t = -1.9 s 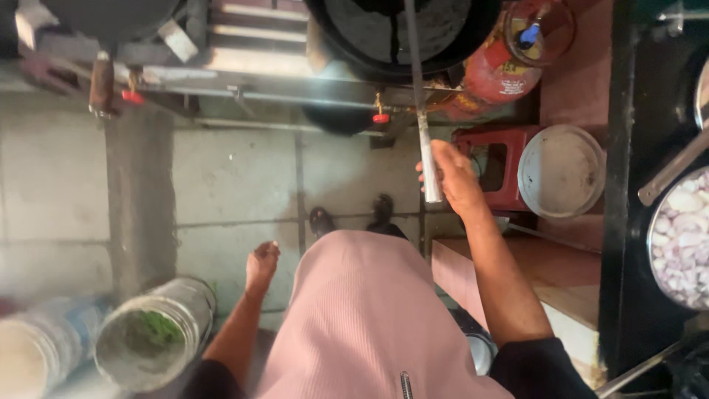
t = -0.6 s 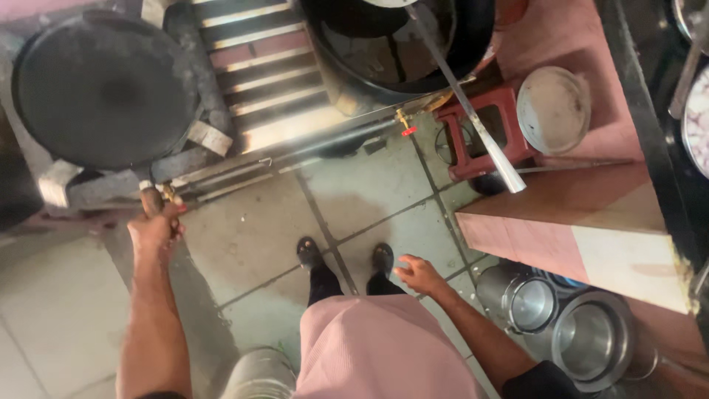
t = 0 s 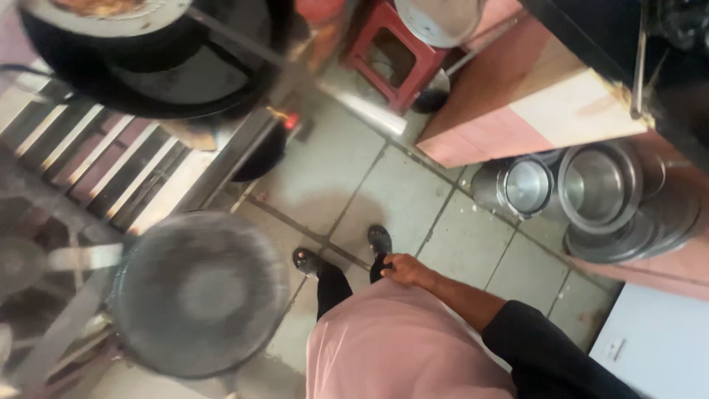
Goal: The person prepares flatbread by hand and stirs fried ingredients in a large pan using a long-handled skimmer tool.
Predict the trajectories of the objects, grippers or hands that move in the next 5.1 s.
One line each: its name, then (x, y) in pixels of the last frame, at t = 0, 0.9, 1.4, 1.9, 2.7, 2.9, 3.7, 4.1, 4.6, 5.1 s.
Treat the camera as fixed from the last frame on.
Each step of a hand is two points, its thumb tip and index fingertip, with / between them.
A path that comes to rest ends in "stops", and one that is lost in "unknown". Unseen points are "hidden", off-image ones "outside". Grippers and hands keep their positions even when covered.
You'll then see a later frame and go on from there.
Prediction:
flat black griddle pan with wooden handle: (199, 294) (489, 5) hidden hidden hidden hidden hidden hidden hidden hidden
long-handled metal spatula: (640, 61) (640, 61) (640, 61) (640, 61) (646, 28) (640, 36) outside outside outside hidden
left hand: (263, 371)/(250, 365) (425, 125)/(426, 123) (443, 52)/(433, 41) (442, 147)/(436, 145) (478, 172)/(466, 164) (500, 192)/(487, 182) (599, 262)/(593, 254) (670, 287)/(666, 283) outside/(702, 303) (664, 387)/(653, 388)
right hand: (382, 272)/(384, 260) (523, 226)/(520, 227) unknown

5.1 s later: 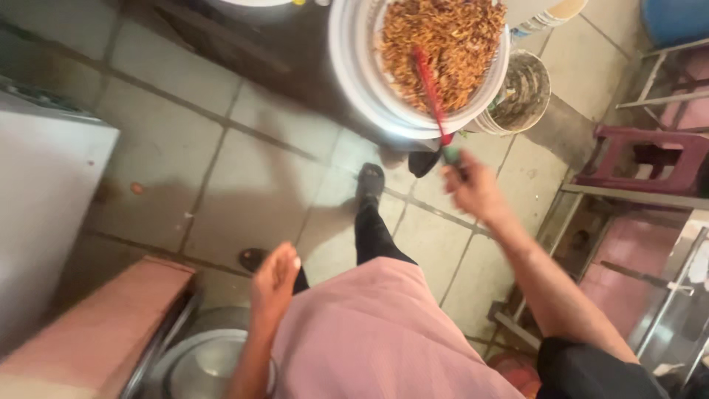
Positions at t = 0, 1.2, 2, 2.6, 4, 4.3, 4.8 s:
red stirring tool with green handle: (436, 111) (500, 33) (488, 62) (467, 64) (495, 60) (506, 46) (467, 94)
metal colander of fried onions: (432, 50) (452, 69) (449, 66) (446, 68) (448, 70) stops
left hand: (296, 262)/(288, 245) (398, 110)/(395, 113) (388, 109)/(384, 114) (387, 109)/(385, 107) (391, 109)/(392, 108) stops
right hand: (445, 168)/(447, 163) (510, 44)/(513, 37) (512, 76)/(506, 66) (494, 78)/(488, 71) (517, 76)/(511, 66) (520, 60)/(513, 48) (507, 111)/(500, 99)

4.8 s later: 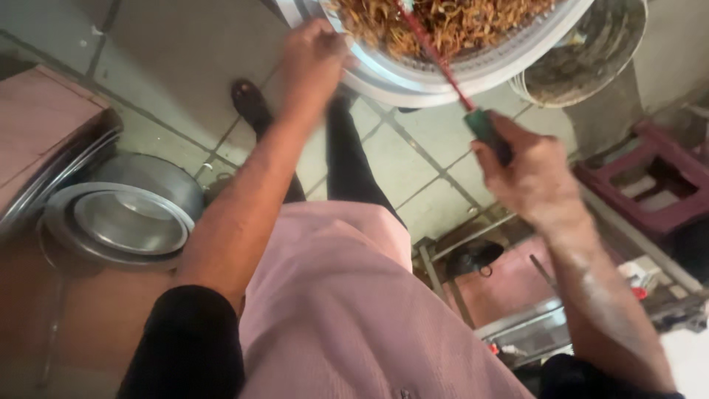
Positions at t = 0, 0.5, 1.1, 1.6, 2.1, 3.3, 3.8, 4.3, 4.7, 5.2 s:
red stirring tool with green handle: (452, 80) (502, 86) (496, 81) (510, 91) (569, 79) (527, 67) (503, 44) (557, 29) (580, 17) outside
metal colander of fried onions: (449, 18) (438, 20) (427, 19) (426, 21) (425, 22) (435, 14) (433, 2) outside outside outside
left hand: (345, 37)/(343, 40) (342, 37)/(343, 40) (332, 54)/(333, 49) (350, 67)/(351, 65) (347, 70)/(347, 66) (336, 80)/(336, 70) (334, 75)/(337, 70) (329, 78)/(331, 71) (335, 75)/(337, 69) (354, 65)/(354, 68)
right hand: (483, 147)/(489, 118) (512, 162)/(521, 138) (507, 152)/(518, 132) (522, 161)/(532, 144) (556, 138)/(566, 127) (543, 130)/(553, 105) (538, 114)/(545, 84) (585, 109)/(593, 78) (595, 93)/(603, 76) (613, 72)/(622, 36)

